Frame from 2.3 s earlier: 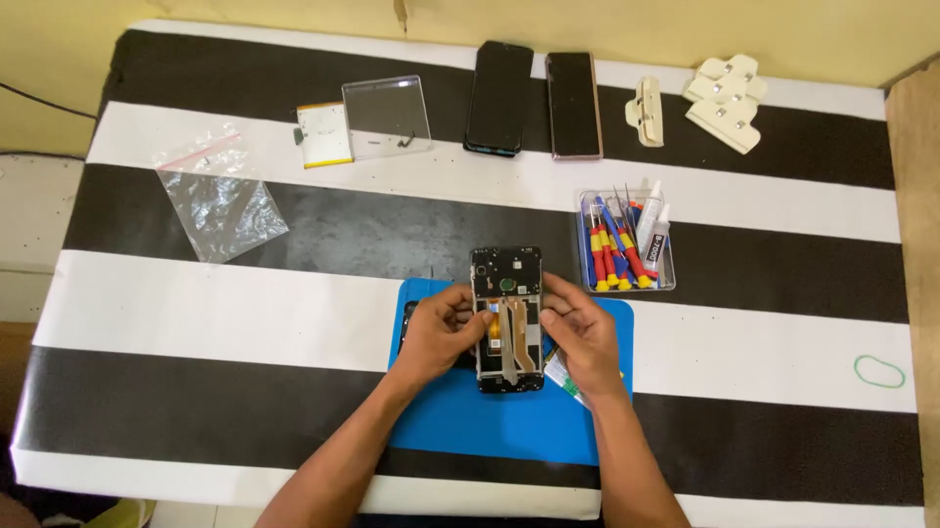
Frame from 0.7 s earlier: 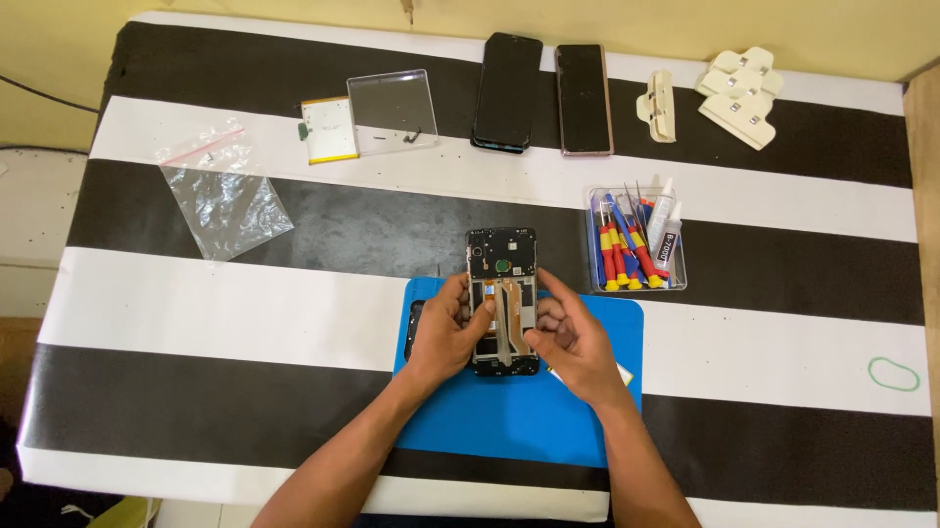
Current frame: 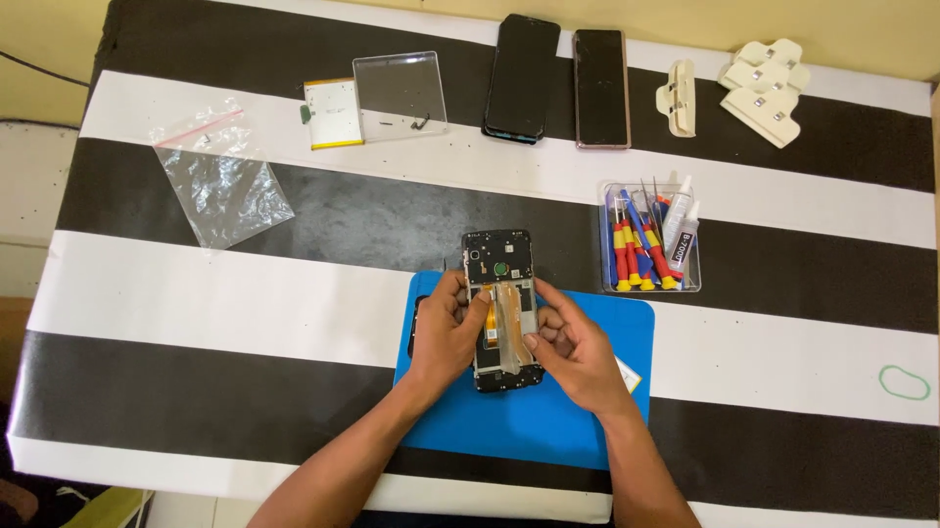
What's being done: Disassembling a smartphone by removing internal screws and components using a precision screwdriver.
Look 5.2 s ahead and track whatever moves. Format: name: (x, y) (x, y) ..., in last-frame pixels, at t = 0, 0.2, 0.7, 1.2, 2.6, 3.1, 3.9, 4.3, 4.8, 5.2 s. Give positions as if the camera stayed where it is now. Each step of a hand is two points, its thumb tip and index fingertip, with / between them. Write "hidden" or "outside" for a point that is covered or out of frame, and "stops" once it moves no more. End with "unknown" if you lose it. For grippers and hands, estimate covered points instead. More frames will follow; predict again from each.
opened smartphone chassis: (502, 311) (504, 307) (470, 265) (461, 263) (416, 238) (439, 252) (456, 261) (487, 288) (518, 326) (521, 329)
left hand: (482, 292)/(486, 290) (485, 295)/(488, 283) (460, 267)/(452, 246) (454, 266)/(444, 243) (384, 243)/(393, 221) (429, 257)/(423, 229) (454, 271)/(442, 248) (475, 301)/(470, 259) (499, 333)/(513, 289) (500, 339)/(516, 297)
right hand: (534, 339)/(539, 279) (536, 336)/(542, 281) (580, 308)/(578, 263) (586, 313)/(563, 278) (562, 301)/(561, 281) (534, 315)/(529, 294) (517, 325)/(517, 297) (533, 323)/(532, 285) (550, 322)/(541, 303) (553, 319)/(539, 306)

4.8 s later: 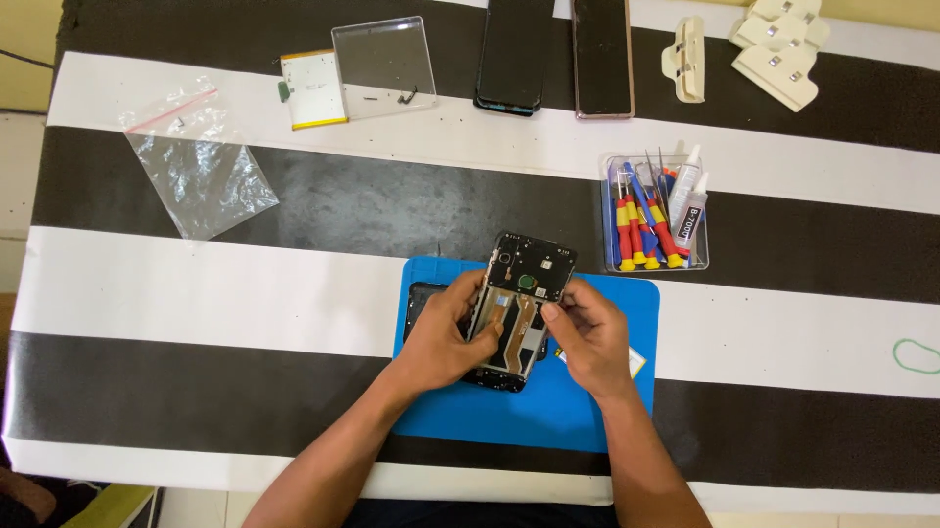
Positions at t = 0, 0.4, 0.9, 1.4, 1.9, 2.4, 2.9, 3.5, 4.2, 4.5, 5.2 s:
opened smartphone chassis: (515, 312) (519, 317) (521, 318) (521, 321) (519, 321) (518, 322) (519, 325) (524, 330) (519, 336) (518, 339) (460, 280)
left hand: (495, 321)/(509, 275) (496, 327)/(512, 283) (497, 330)/(513, 287) (495, 330)/(513, 291) (495, 331)/(516, 290) (494, 319)/(514, 288) (491, 317)/(510, 295) (494, 329)/(515, 309) (495, 324)/(514, 303) (492, 324)/(514, 305) (435, 271)/(446, 250)
right hand: (549, 307)/(539, 287) (552, 305)/(537, 292) (551, 309)/(536, 299) (555, 314)/(541, 307) (551, 313)/(540, 306) (548, 308)/(534, 300) (550, 306)/(534, 300) (549, 337)/(544, 332) (550, 331)/(539, 323) (549, 329)/(538, 323) (603, 354)/(613, 310)

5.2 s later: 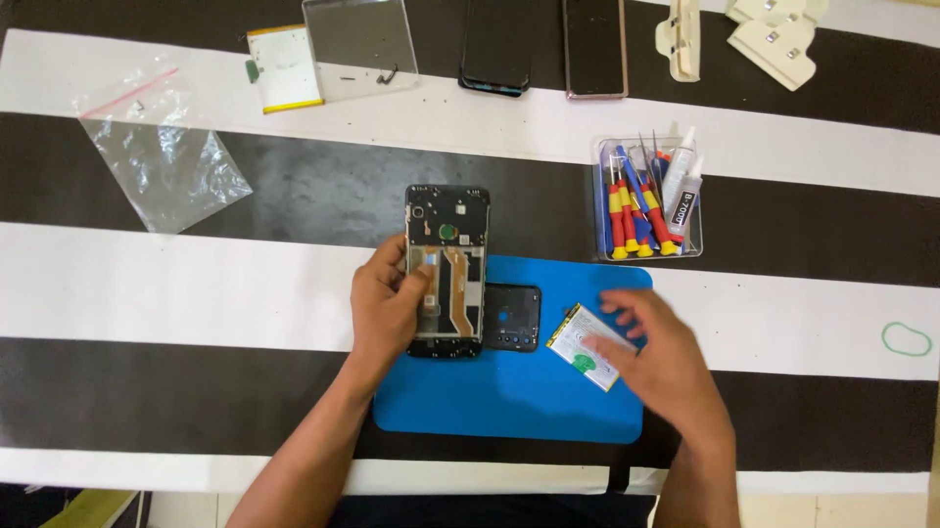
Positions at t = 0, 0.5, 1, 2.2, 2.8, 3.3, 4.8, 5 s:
opened smartphone chassis: (446, 271) (432, 260) (444, 269) (444, 270) (283, 205) (430, 236) (483, 312) (484, 313)
black phone back cover: (488, 317) (488, 317) (488, 317) (488, 317) (488, 317) (472, 344) (503, 406) (503, 406)
silver battery with green sticker: (592, 348) (588, 348) (586, 349) (614, 336) (632, 344) stops
left hand: (420, 263)/(432, 241) (403, 261)/(416, 228) (415, 263)/(428, 234) (405, 253)/(426, 242) (257, 196)/(264, 185) (410, 219)/(422, 197) (474, 276)/(490, 262) (473, 277)/(489, 265)
right hand: (595, 345)/(604, 300) (573, 370)/(594, 306) (574, 370)/(594, 307) (623, 334)/(634, 304) (646, 329)/(683, 299) (519, 372)/(507, 300) (614, 221)/(633, 213) (616, 215)/(635, 209)

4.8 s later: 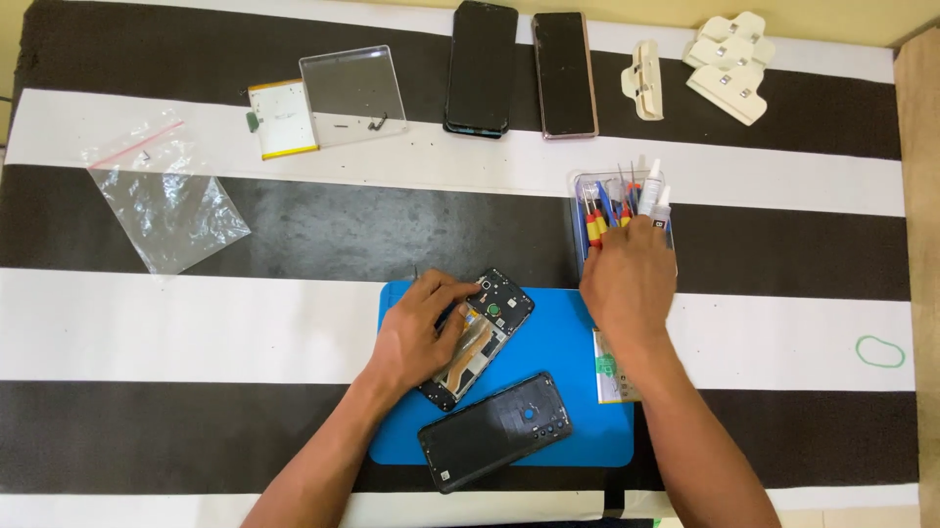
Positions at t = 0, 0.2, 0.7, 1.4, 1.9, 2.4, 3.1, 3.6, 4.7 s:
red and yellow precision screwdriver: (602, 230) (602, 230) (607, 237) (590, 319) (577, 309) (575, 298) (552, 305) (544, 305) (533, 323)
left hand: (463, 304)/(478, 291) (462, 305)/(477, 293) (463, 300)/(481, 286) (526, 335)/(527, 336) (510, 335)/(510, 328) (460, 318)/(472, 303) (470, 318)/(471, 313) (464, 321)/(482, 310) (466, 322)/(482, 311)
right hand: (593, 248)/(611, 240) (595, 243)/(613, 236) (605, 247)/(617, 234) (583, 336)/(587, 306) (562, 315)/(563, 296) (566, 308)/(578, 267) (539, 314)/(584, 279) (529, 311)/(571, 280) (521, 321)/(541, 308)

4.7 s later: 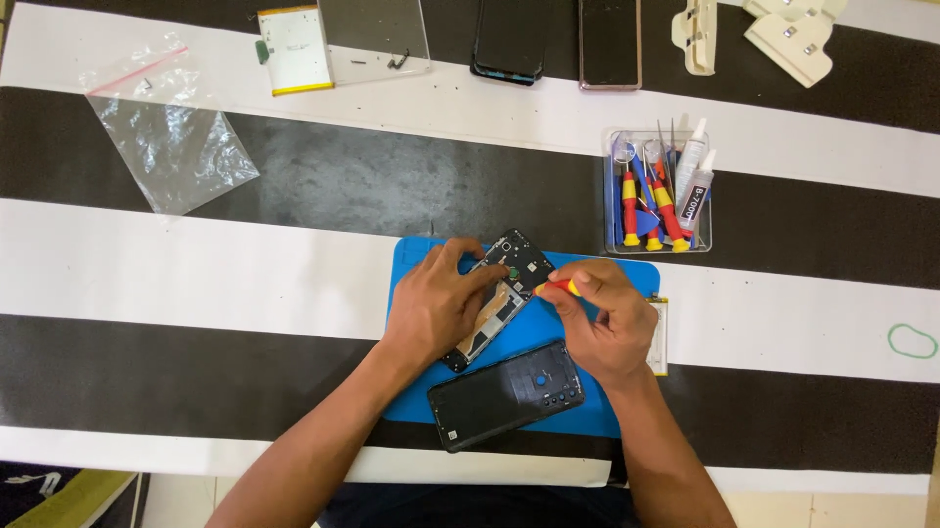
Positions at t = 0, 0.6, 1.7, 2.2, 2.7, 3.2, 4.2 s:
red and yellow precision screwdriver: (557, 289) (553, 286) (543, 279) (542, 282) (564, 273) (710, 263) (680, 252)
left hand: (482, 285)/(500, 274) (482, 283)/(498, 272) (480, 284)/(497, 274) (478, 272)/(488, 238) (518, 350)/(487, 266) (437, 315)/(504, 286) (533, 447)/(535, 345)
right hand: (543, 286)/(567, 274) (546, 289)/(564, 276) (534, 284)/(557, 256) (526, 288)/(537, 268) (551, 276)/(564, 267) (709, 262)/(790, 250) (672, 251)/(748, 230)

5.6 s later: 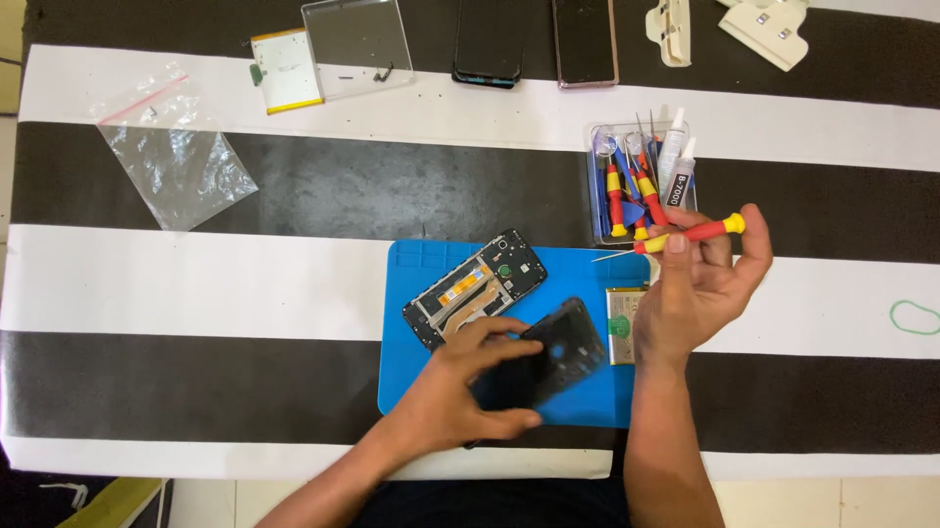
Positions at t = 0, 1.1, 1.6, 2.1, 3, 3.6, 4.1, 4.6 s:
white battery with yellow edges: (288, 72) (288, 72) (292, 58) (284, 56) (382, 150) (441, 189) stops
red and yellow precision screwdriver: (677, 239) (680, 238) (672, 232) (678, 234) (677, 235) (583, 254) (551, 268) (544, 273)
left hand: (535, 421)/(541, 348) (388, 197)/(363, 141) (321, 97)/(291, 64) (331, 84)/(255, 38) (361, 165)/(368, 131) (483, 261)/(492, 218) (478, 285)/(496, 243) (476, 286)/(495, 243)
right hand: (677, 235)/(747, 213) (676, 235)/(746, 210) (668, 230)/(731, 204) (676, 229)/(739, 206) (674, 233)/(738, 208) (573, 261)/(628, 223) (538, 271)/(575, 239) (530, 278)/(565, 250)

